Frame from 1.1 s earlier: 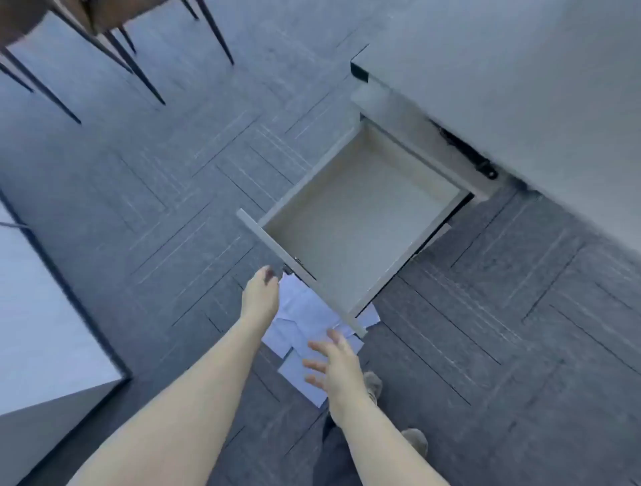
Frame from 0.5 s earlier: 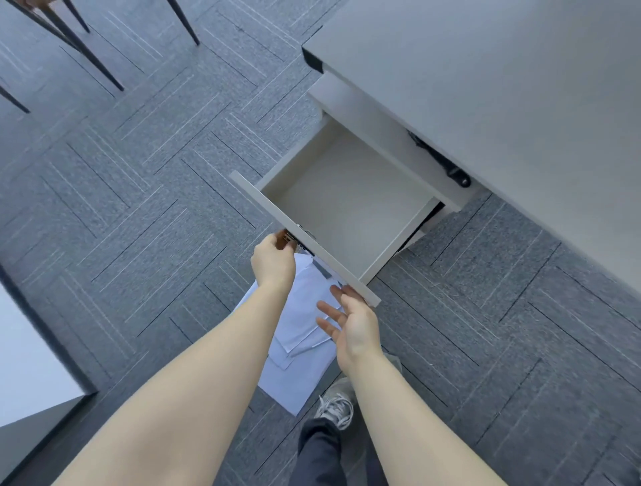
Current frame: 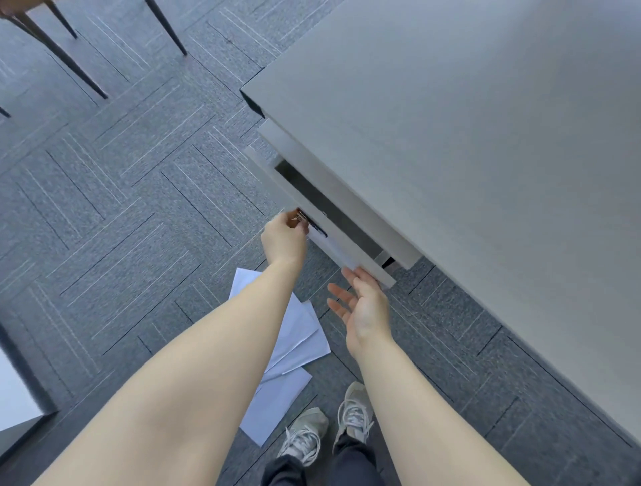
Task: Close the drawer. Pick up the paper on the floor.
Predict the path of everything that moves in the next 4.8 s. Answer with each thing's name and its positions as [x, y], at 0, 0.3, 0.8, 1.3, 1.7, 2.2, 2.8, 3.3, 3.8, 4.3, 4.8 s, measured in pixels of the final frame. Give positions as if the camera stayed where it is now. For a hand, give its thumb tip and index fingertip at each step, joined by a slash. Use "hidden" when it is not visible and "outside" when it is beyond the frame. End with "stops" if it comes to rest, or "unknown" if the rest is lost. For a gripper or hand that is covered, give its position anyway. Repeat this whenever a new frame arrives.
grey drawer with lock: [319, 218] [331, 210] [335, 213] [328, 212] [328, 212] hidden hidden hidden hidden hidden hidden
stack of white paper sheets: [285, 346] [285, 346] [285, 346] [285, 346] [285, 346] [285, 346] [269, 323] [253, 309] [257, 314] [275, 305] [261, 247]
left hand: [304, 225]/[303, 214] [321, 207]/[321, 198] [314, 205]/[319, 215] [279, 258]/[276, 251] [163, 347]/[173, 345] [214, 332]/[206, 321] [228, 330]/[229, 325] [219, 325]/[220, 316] [224, 326]/[226, 318] [209, 332]/[219, 315] outside
right hand: [353, 277]/[354, 267] [365, 256]/[365, 245] [366, 260]/[366, 247] [341, 275]/[340, 266] [241, 358]/[246, 350] [273, 368]/[278, 377] [274, 350]/[283, 355] [290, 378]/[307, 395] [287, 362]/[286, 361] [287, 345]/[290, 342] [210, 344]/[234, 315]

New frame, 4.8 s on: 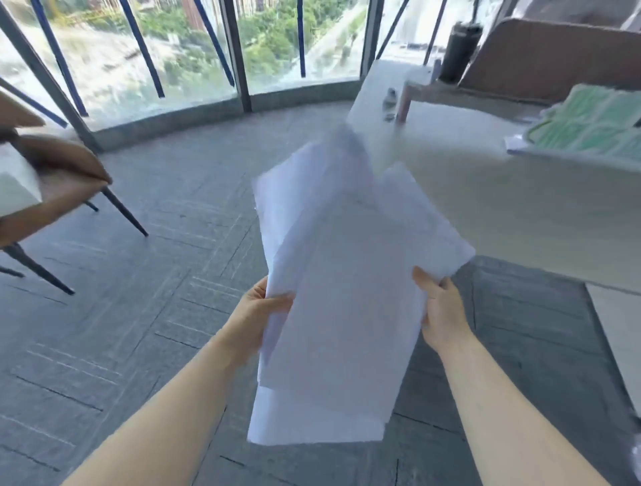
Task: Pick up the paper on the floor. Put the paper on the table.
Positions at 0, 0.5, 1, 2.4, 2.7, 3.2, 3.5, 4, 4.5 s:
stack of white paper sheets: [346, 291] [419, 157] [442, 66] [444, 119] [438, 128] [424, 169] [421, 160] [376, 167] [378, 180]
left hand: [297, 307]/[304, 289] [408, 107]/[403, 107] [435, 76]/[425, 77] [433, 63]/[431, 52] [421, 82]/[406, 80] [406, 133]/[399, 122] [401, 130]/[405, 121] [354, 130]/[349, 128] [350, 143]/[338, 138]
right hand: [412, 272]/[410, 263] [519, 85]/[521, 81] [520, 35]/[515, 38] [504, 69]/[531, 62] [511, 90]/[508, 90] [480, 139]/[479, 134] [477, 137]/[473, 134] [420, 137]/[422, 134] [416, 148]/[431, 149]

